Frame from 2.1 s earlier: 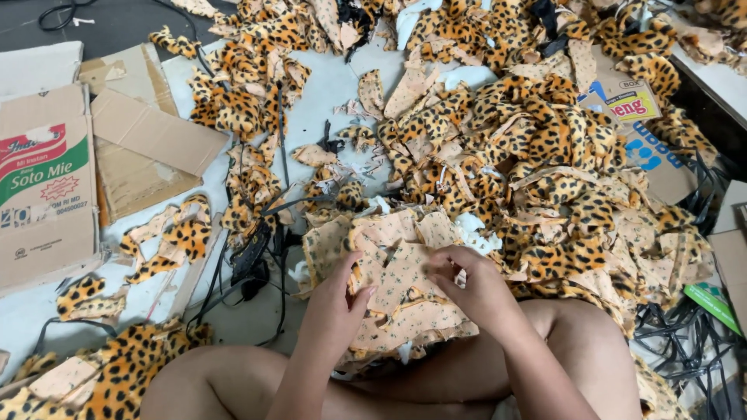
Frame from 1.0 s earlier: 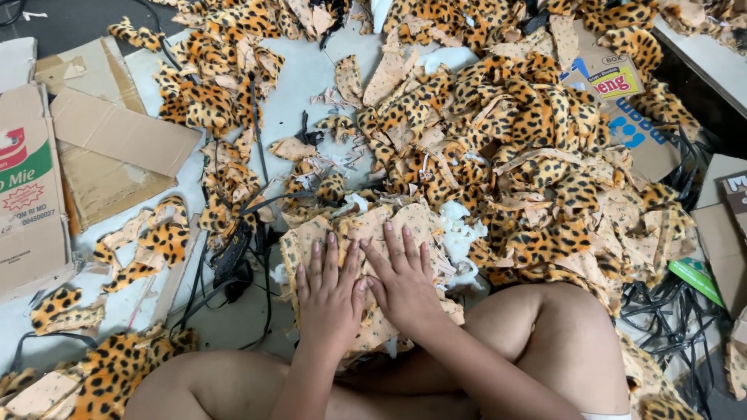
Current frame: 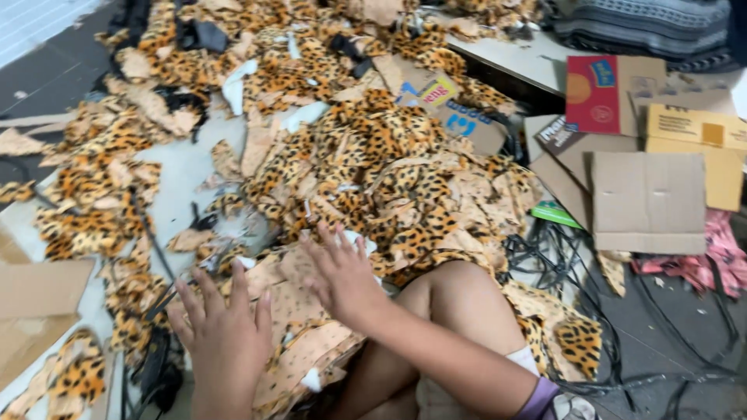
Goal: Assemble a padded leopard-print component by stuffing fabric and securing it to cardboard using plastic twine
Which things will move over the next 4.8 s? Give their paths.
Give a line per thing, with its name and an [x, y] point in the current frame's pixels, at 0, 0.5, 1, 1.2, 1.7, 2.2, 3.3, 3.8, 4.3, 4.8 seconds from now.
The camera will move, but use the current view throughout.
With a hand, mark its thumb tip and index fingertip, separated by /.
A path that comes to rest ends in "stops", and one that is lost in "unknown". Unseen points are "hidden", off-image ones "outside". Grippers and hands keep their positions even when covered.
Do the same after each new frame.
plain square cardboard piece: [649, 202] [649, 202] [649, 202] [635, 202] [609, 194] [582, 195] [393, 191] [242, 346] [241, 363] [260, 346]
yellow cardboard piece: [697, 155] [697, 155] [697, 155] [697, 155] [697, 155] [706, 159] [644, 207] stops
left hand: [268, 293]/[237, 264] [499, 237]/[510, 203] [502, 213]/[507, 187] [552, 223]/[550, 200] [559, 221]/[546, 215] [554, 225]/[527, 189] [322, 229]/[278, 205] [198, 372]/[162, 355] [219, 339]/[188, 312] [257, 331]/[234, 307]
right hand: [303, 279]/[300, 240] [500, 236]/[513, 201] [576, 220]/[617, 203] [582, 231]/[599, 219] [566, 243]/[590, 222] [595, 210]/[643, 195] [478, 197]/[480, 176] [311, 312]/[301, 272] [275, 304]/[274, 264] [259, 327]/[245, 296]

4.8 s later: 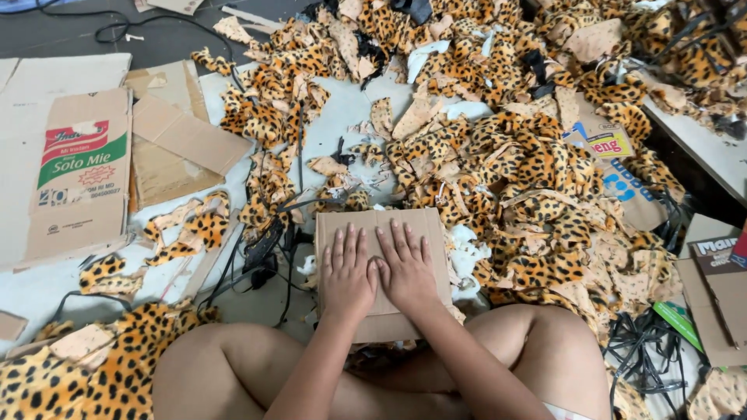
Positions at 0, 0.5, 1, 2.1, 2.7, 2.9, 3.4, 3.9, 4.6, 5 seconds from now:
black plastic twine strand: hidden [255, 278] [264, 259] [397, 254] [359, 260] [361, 259] [356, 257] [353, 257] [362, 261] [381, 247]
white stuffing clump: [466, 251] [466, 251] [466, 251] [466, 251] [470, 243] [472, 240] [496, 219] [491, 235] stops
left hand: [373, 263]/[363, 233] [365, 255]/[358, 224] [265, 278]/[264, 266] [416, 258]/[411, 261] [409, 248]/[409, 252] [413, 256]/[410, 254] [408, 258]/[406, 254] [407, 258]/[404, 255] [431, 267]/[410, 250] [416, 250]/[408, 249]
right hand: [377, 261]/[377, 229] [374, 259]/[373, 229] [358, 272]/[357, 239] [357, 280]/[368, 258] [462, 239]/[454, 233] [456, 262]/[451, 255] [484, 243]/[486, 236] [463, 284]/[463, 276] [464, 219]/[454, 222] [443, 211]/[426, 200]

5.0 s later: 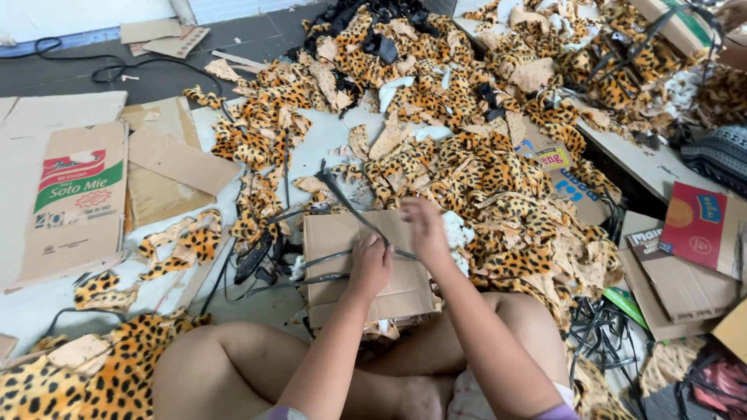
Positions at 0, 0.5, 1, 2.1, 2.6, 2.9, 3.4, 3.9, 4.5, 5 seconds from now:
black plastic twine strand: [362, 239] [360, 240] [368, 236] [373, 249] [374, 248] [374, 248] [374, 248] [377, 249] [372, 255] [378, 255]
left hand: [394, 249]/[387, 249] [390, 253]/[386, 257] [397, 254]/[398, 261] [373, 255]/[373, 250] [369, 255]/[371, 254] [371, 253]/[372, 253] [376, 250]/[373, 249] [375, 250]/[371, 249] [371, 250]/[370, 248] [369, 250]/[369, 250]
right hand: [413, 208]/[399, 199] [401, 240]/[395, 240] [384, 242]/[374, 232] [380, 243]/[375, 253] [429, 201]/[426, 206] [410, 217]/[418, 205] [374, 264]/[378, 256] [400, 254]/[400, 253] [378, 286]/[384, 275] [458, 228]/[449, 235]

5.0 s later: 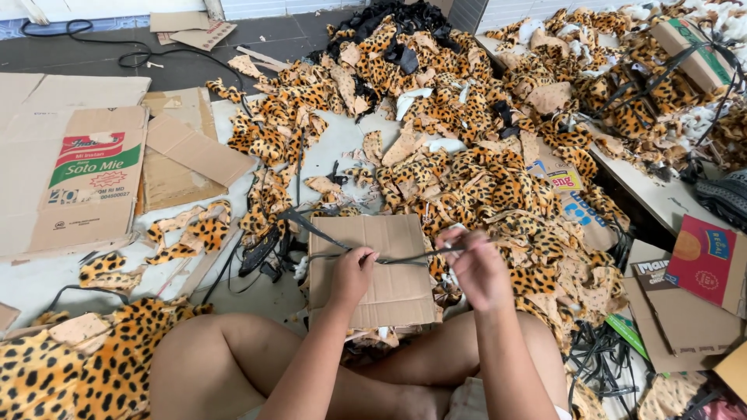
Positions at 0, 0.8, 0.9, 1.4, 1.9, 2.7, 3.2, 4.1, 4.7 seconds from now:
black plastic twine strand: [386, 260] [393, 260] [392, 262] [394, 261] [389, 264] [375, 267] [378, 265] [377, 266] [363, 258]
left hand: [377, 255]/[377, 254] [347, 257]/[362, 250] [344, 261]/[355, 259] [357, 261]/[339, 268] [366, 266]/[342, 272] [361, 264]/[338, 269] [364, 260]/[340, 270] [365, 264]/[342, 267] [359, 262]/[337, 261]
right hand: [470, 240]/[461, 246] [447, 262]/[445, 258] [448, 264]/[446, 264] [447, 257]/[452, 259] [448, 225]/[449, 229] [370, 190]/[380, 167] [382, 299]/[400, 274] [387, 279]/[394, 276] [371, 253]/[370, 249]

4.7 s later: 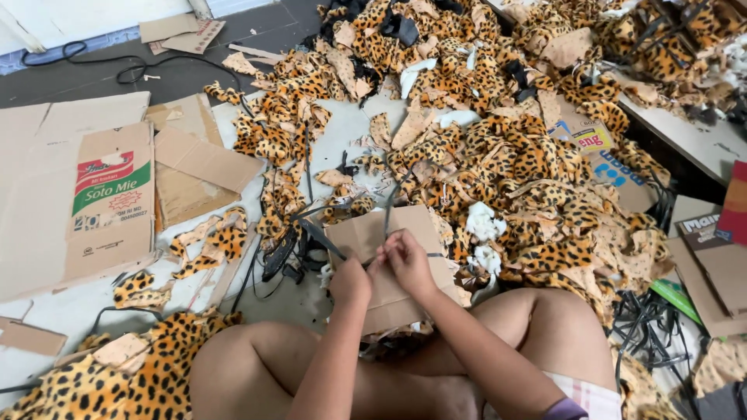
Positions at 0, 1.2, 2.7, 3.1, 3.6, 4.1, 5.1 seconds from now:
black plastic twine strand: [381, 254] [411, 226] [388, 253] [385, 255] [390, 259] [392, 263] [395, 265]
left hand: [377, 259]/[354, 260] [426, 246]/[427, 242] [386, 258]/[385, 263] [385, 265]/[387, 269] [390, 263]/[391, 264] [388, 264]/[391, 265] [384, 252]/[388, 255]
right hand: [388, 249]/[386, 246] [389, 257]/[387, 249] [393, 260]/[388, 254] [395, 261]/[387, 257] [395, 273]/[396, 262] [397, 266]/[399, 263] [406, 281]/[409, 284]

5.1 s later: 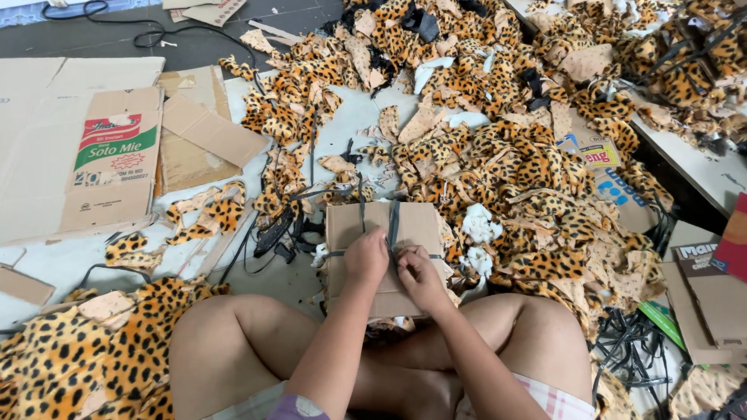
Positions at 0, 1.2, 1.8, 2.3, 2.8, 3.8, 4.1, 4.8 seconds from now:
plain square cardboard piece: [385, 260] [384, 250] [384, 251] [379, 252] [381, 253] [400, 243] stops
stack of leopard-print fabric scraps: [392, 324] [392, 324] [392, 324] [392, 324] [392, 324] [389, 299] stops
black plastic twine strand: [390, 251] [404, 245] [404, 245] [382, 238] [400, 245] [408, 229] stops
black plastic twine strand: hidden [383, 327] [373, 324] [385, 270] [388, 273] [382, 216] stops
left hand: [381, 237]/[384, 241] [395, 253]/[402, 229] [400, 249]/[401, 223] [390, 233]/[393, 225] [392, 234]/[391, 235] [353, 242]/[348, 231] [312, 262]/[320, 236] [369, 205]/[364, 215]
right hand: [399, 268]/[401, 271] [390, 328]/[391, 331] [387, 330]/[389, 335] [385, 222]/[381, 229] [393, 264]/[393, 262] [417, 230]/[420, 231] [418, 224]/[420, 224] [418, 223]/[419, 223]

